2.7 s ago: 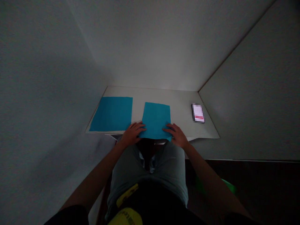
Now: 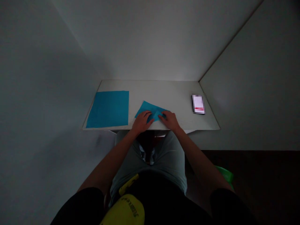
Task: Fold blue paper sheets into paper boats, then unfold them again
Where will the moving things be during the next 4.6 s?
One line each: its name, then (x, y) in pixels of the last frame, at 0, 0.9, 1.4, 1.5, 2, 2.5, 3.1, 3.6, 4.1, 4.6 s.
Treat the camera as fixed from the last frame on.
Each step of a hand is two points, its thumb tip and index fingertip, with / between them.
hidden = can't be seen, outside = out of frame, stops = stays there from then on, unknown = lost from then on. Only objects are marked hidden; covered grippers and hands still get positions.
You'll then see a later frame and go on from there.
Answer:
folded blue paper sheet: (153, 112) (154, 116) (155, 116) (156, 116) (155, 115) (154, 118) stops
left hand: (153, 119)/(152, 114) (149, 130)/(152, 123) (151, 119)/(148, 115) (154, 121)/(152, 118) (147, 121)/(154, 118) (147, 120)/(154, 119) (147, 129)/(149, 124) (145, 121)/(146, 121) (148, 121)/(151, 117) (154, 128)/(154, 118)
right hand: (158, 115)/(159, 114) (158, 118)/(156, 112) (157, 124)/(158, 116) (156, 126)/(158, 116) (159, 133)/(158, 122) (158, 128)/(157, 117) (161, 129)/(160, 122) (164, 121)/(163, 122) (164, 117)/(165, 118) (155, 130)/(155, 119)

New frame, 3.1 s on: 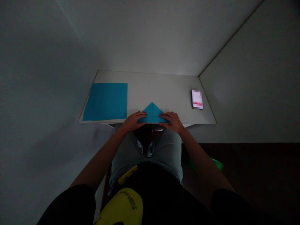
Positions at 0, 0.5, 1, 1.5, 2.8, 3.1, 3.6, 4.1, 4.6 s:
folded blue paper sheet: (153, 114) (153, 115) (154, 115) (154, 114) (156, 117) (156, 119) (157, 121) (157, 115) (157, 116)
left hand: (145, 123)/(147, 118) (144, 115)/(145, 115) (147, 114)/(150, 110) (153, 122)/(153, 111) (143, 116)/(145, 114) (141, 124)/(145, 119) (145, 120)/(145, 115) (145, 115)/(144, 109) (141, 116)/(146, 114)
right hand: (160, 123)/(158, 116) (163, 115)/(162, 116) (163, 111)/(163, 112) (154, 123)/(154, 113) (167, 114)/(164, 111) (167, 123)/(164, 116) (167, 120)/(165, 117) (165, 113)/(165, 103) (168, 112)/(165, 111)

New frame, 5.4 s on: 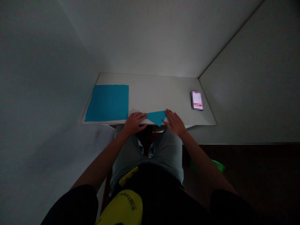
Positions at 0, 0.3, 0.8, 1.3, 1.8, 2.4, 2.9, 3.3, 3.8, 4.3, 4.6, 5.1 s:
folded blue paper sheet: (157, 117) (157, 123) (155, 108) (155, 110) (155, 109) (156, 111) (156, 111) (156, 109) (159, 104) (156, 105) (157, 106) (152, 107)
left hand: (146, 124)/(149, 117) (145, 124)/(147, 121) (144, 111)/(143, 110) (147, 116)/(146, 115) (146, 114)/(148, 111) (151, 115)/(151, 109) (152, 115)/(151, 110) (150, 114)/(151, 109) (147, 112)/(152, 106) (149, 111)/(151, 104) (151, 114)/(154, 107) (144, 105)/(144, 99)
right hand: (163, 122)/(163, 111) (164, 126)/(165, 117) (166, 111)/(167, 111) (164, 115)/(163, 113) (163, 115)/(164, 110) (161, 116)/(164, 109) (161, 115)/(164, 110) (160, 111)/(166, 104) (155, 108)/(160, 104) (154, 109)/(157, 107) (154, 109)/(156, 106) (155, 108)/(156, 102)

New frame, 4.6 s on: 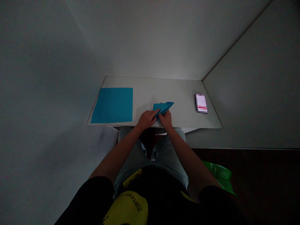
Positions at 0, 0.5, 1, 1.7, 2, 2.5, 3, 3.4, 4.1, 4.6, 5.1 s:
folded blue paper sheet: (161, 109) (155, 110) (155, 116) (155, 116) (155, 117) (155, 118) (156, 122) (157, 113) (159, 117) (159, 117) (159, 113)
left hand: (154, 116)/(158, 110) (148, 108)/(148, 101) (148, 117)/(153, 112) (150, 121)/(154, 116) (150, 116)/(151, 115) (150, 116)/(155, 112) (152, 128)/(156, 117) (153, 115)/(153, 115) (150, 120)/(156, 117) (154, 124)/(156, 116) (155, 118)/(154, 118)
right hand: (158, 112)/(159, 109) (159, 110)/(160, 104) (162, 119)/(158, 114) (161, 121)/(157, 114) (161, 117)/(161, 118) (162, 118)/(158, 113) (159, 132)/(157, 118) (166, 114)/(164, 114) (168, 116)/(164, 116) (159, 123)/(159, 115) (174, 113)/(170, 110)

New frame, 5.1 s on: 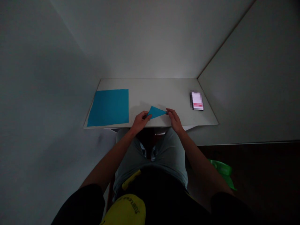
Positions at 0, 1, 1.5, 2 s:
left hand: (152, 118)/(151, 118) (149, 111)/(148, 107) (152, 116)/(149, 111) (152, 115)/(149, 109)
right hand: (169, 112)/(166, 109) (159, 113)/(160, 110) stops

